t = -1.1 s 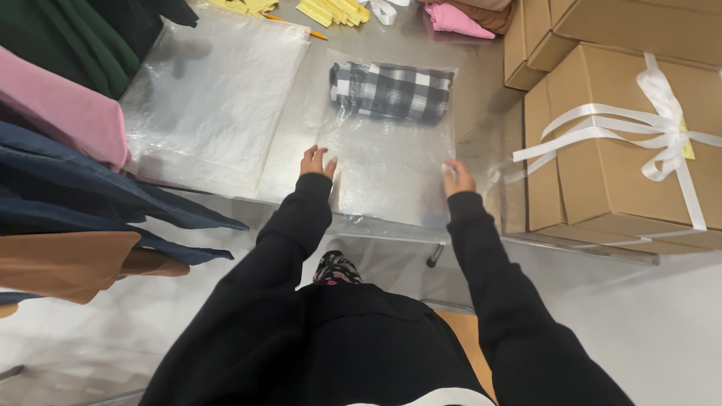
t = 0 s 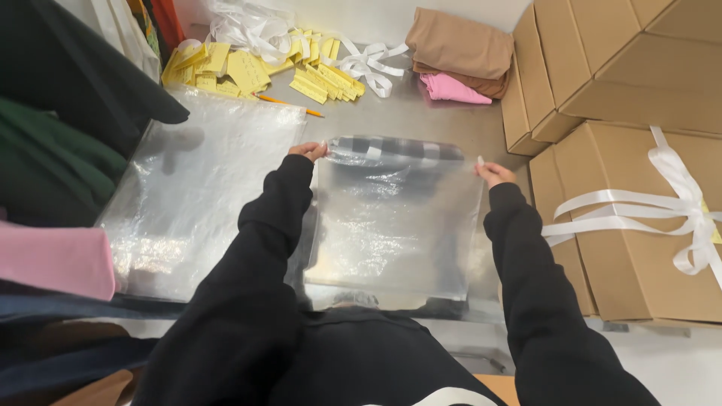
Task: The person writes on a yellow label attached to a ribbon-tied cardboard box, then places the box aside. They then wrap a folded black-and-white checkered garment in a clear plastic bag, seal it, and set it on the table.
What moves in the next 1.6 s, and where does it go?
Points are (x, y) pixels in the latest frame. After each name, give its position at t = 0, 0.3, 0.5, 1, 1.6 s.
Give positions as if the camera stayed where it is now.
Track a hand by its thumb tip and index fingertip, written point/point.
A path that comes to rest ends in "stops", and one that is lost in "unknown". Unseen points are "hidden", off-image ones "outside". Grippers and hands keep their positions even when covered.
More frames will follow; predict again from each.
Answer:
checkered garment in clear plastic bag: (393, 160) (393, 154) (400, 107) (391, 134) (369, 212)
left hand: (329, 141)/(327, 146) (326, 103)/(326, 110) (329, 72)/(327, 78) (310, 144)/(305, 143) (312, 205)/(299, 219)
right hand: (477, 163)/(477, 165) (479, 133)/(478, 135) (486, 106)/(485, 110) (483, 159)/(484, 165) (434, 227)/(432, 234)

